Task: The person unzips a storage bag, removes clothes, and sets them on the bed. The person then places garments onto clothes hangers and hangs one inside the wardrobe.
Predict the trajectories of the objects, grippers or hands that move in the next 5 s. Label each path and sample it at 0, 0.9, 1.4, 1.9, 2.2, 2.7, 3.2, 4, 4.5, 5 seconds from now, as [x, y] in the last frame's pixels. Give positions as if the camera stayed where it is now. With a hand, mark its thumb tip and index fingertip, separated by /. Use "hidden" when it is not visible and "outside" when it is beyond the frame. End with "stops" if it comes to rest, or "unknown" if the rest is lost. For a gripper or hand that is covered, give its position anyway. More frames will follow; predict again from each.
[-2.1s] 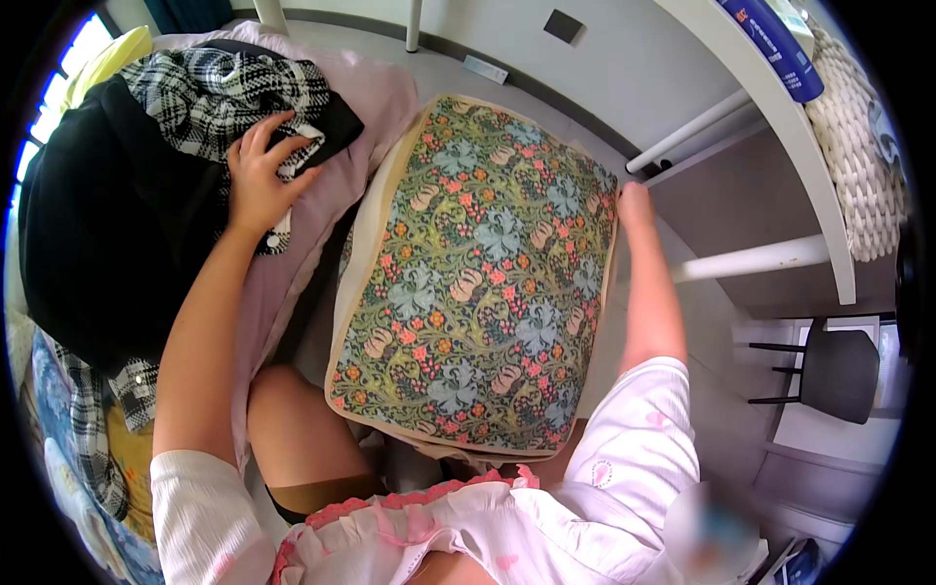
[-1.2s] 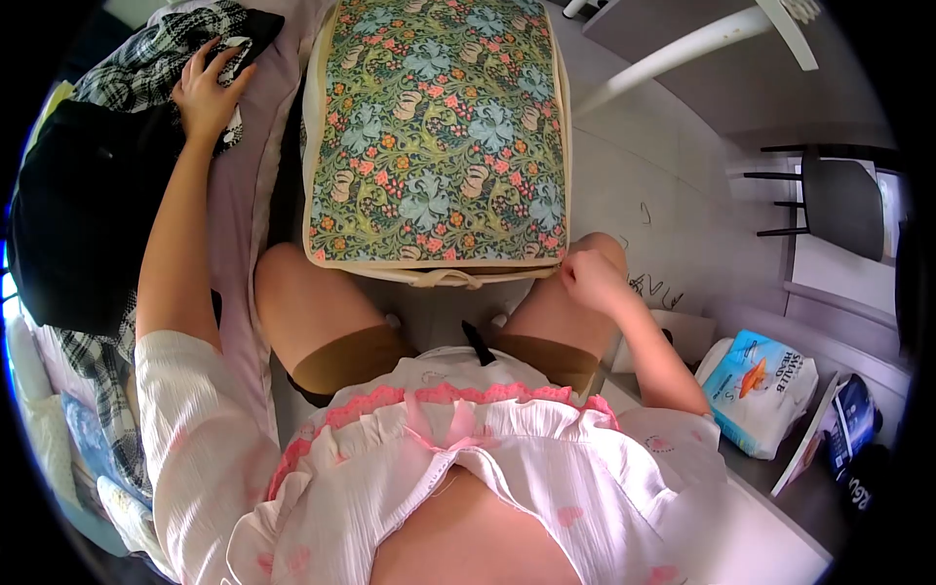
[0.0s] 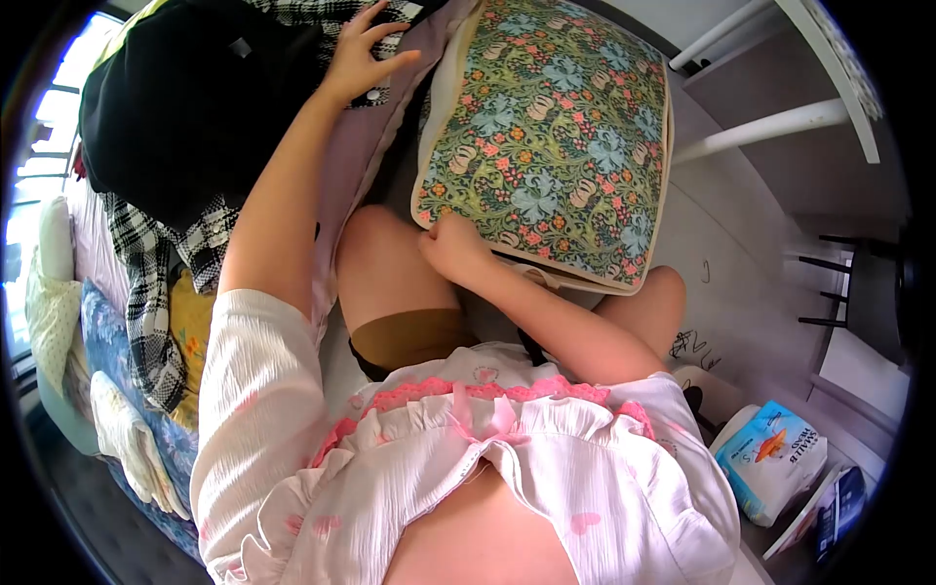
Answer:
floral fabric storage bag: [547, 146] [546, 143] [546, 152] [533, 137] [530, 135] [543, 137] [557, 136] [536, 124] stops
left hand: [413, 56]/[408, 25] [581, 274]/[582, 260] outside/[488, 7] outside outside [492, 7]/outside [727, 163]/[689, 127] outside [467, 19]/outside [473, 110]/[445, 78]
right hand: [422, 235]/[437, 249] [409, 221]/[406, 237] [398, 194]/[383, 211] [403, 149]/[393, 151] [386, 199]/[382, 214] [645, 217]/[664, 209] [652, 180]/[670, 170] [653, 195]/[673, 186] [652, 188]/[670, 180] [599, 212]/[647, 182]

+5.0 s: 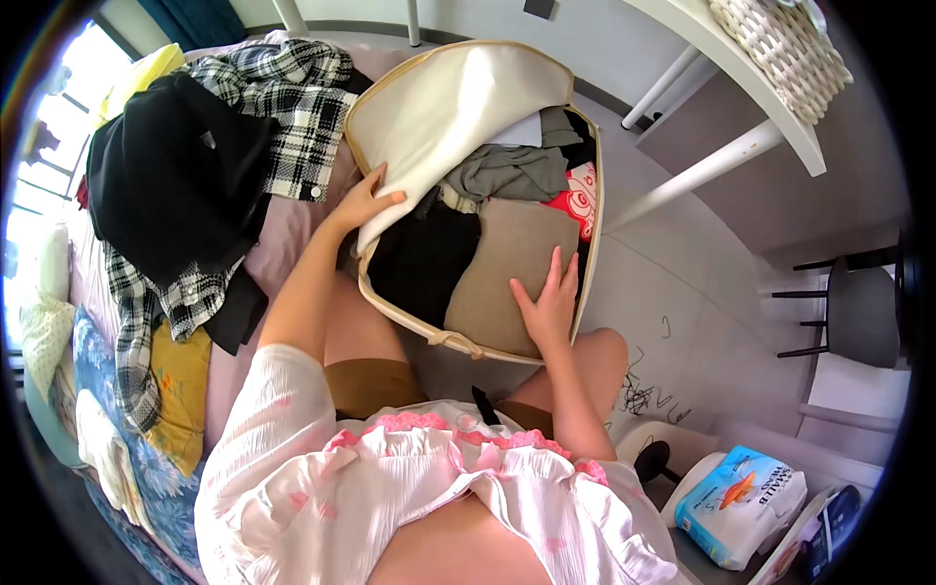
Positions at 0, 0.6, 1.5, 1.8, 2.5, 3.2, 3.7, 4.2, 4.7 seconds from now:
black sweatshirt: [175, 175] [175, 175] [175, 175] [175, 175] [175, 175] [175, 175] [175, 175] [171, 174] [304, 247]
left hand: [402, 196]/[384, 164] [409, 233]/[405, 210] [415, 200]/[402, 175] [445, 257]/[447, 232] [440, 230]/[432, 241] [446, 243]/[439, 259] [437, 246]/[429, 236] [132, 197]/[93, 236] [454, 412]/[433, 372]
right hand: [513, 284]/[561, 250] [552, 258]/[588, 236] [470, 226]/[499, 192] [423, 292]/[445, 233] [448, 250]/[473, 205] [494, 244]/[506, 220] [500, 240]/[514, 212] [480, 239]/[494, 207] [415, 180]/[376, 199]

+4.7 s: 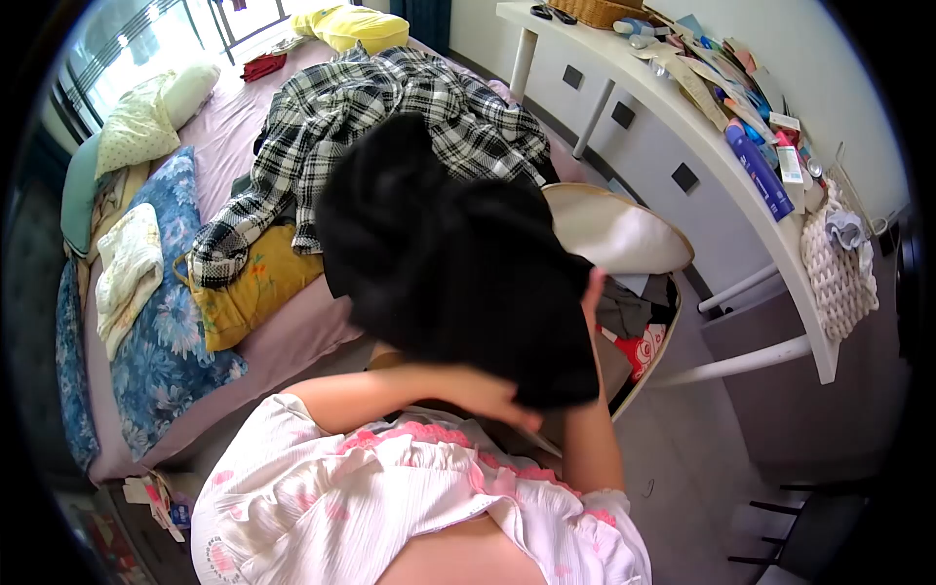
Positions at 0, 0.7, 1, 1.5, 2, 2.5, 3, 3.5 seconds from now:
black sweatshirt: [461, 263] [537, 380] [543, 393] [504, 409] [515, 372] [714, 251] [686, 243] [552, 341]
left hand: [538, 426]/[524, 398] [509, 360]/[509, 329] [516, 407]/[519, 376] [456, 388]/[432, 368] [440, 308]/[436, 268] [659, 2]/outside [603, 18]/outside [445, 428]/[470, 401]
right hand: [576, 271]/[540, 267] [652, 410]/[668, 394] [688, 461]/[677, 466] [612, 405]/[622, 388] [668, 417]/[671, 407] [875, 398]/[892, 363] [877, 357]/[881, 348] [559, 491]/[584, 458]

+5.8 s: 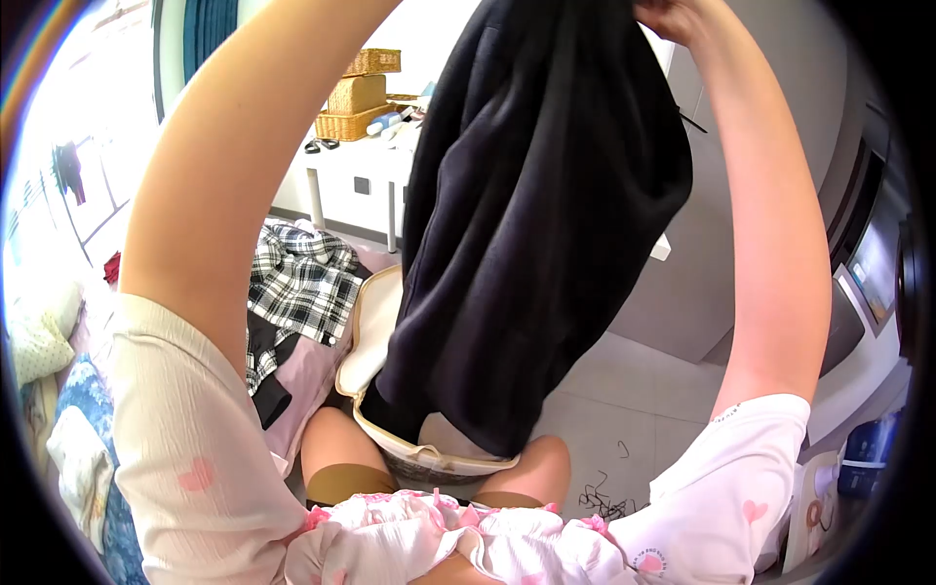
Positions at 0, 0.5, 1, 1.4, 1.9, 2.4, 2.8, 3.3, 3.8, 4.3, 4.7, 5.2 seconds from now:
black sweatshirt: hidden hidden [492, 280] [472, 454] [435, 403] [425, 403] [404, 344] [417, 392] [426, 386] [443, 392] stops

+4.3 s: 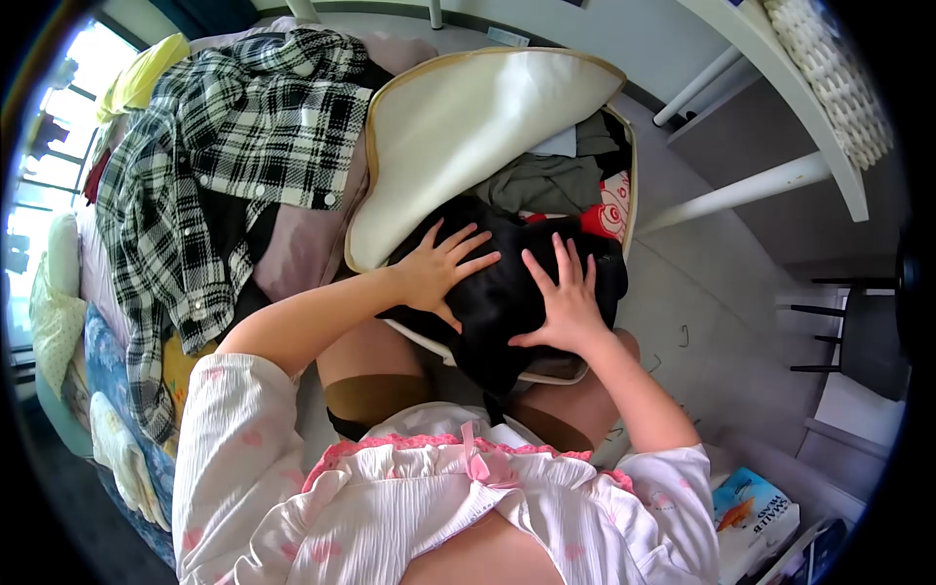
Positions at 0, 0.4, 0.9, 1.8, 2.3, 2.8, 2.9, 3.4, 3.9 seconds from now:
black sweatshirt: [505, 290] [507, 276] [500, 299] [474, 273] [477, 268] [462, 268] [460, 265] [465, 255] [457, 291]
left hand: [453, 331]/[497, 258] [436, 299]/[484, 235] [437, 339]/[460, 254] [489, 301]/[500, 240] [522, 265]/[505, 257] [447, 294]/[431, 288] [435, 313]/[408, 308] [459, 312]/[420, 305] [454, 313]/[449, 317]
right hand: [517, 341]/[527, 253] [491, 297]/[507, 239] [539, 346]/[557, 268] [503, 273]/[491, 255] [464, 319]/[451, 298] [490, 313]/[497, 287] [485, 312]/[490, 293] [465, 297]/[473, 295] [445, 287]/[452, 265]

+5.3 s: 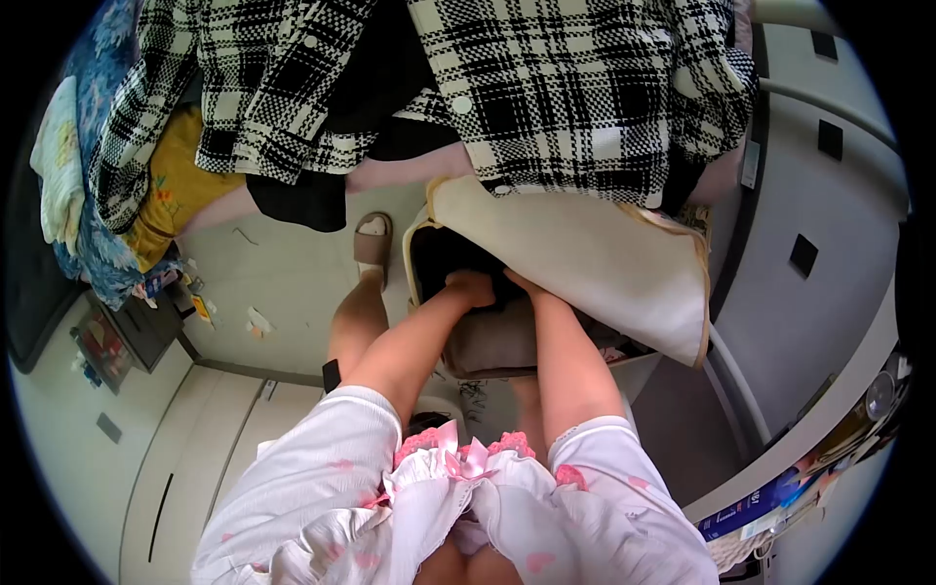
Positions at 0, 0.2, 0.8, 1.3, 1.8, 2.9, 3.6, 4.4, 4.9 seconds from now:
black sweatshirt: [465, 266] [466, 271] [483, 297] [483, 297] [483, 297] [483, 297] hidden hidden hidden
black and white plaid shirt: [439, 88] [439, 88] [439, 88] [439, 88] outside hidden hidden hidden hidden
left hand: [486, 298]/[479, 298] [484, 299]/[477, 302] [385, 400]/[371, 399] [142, 283]/[168, 301] outside unknown
right hand: [508, 265]/[515, 228] [512, 275]/[518, 240] [494, 450]/[498, 455] [589, 472]/[592, 473] [380, 462]/[394, 478] unknown

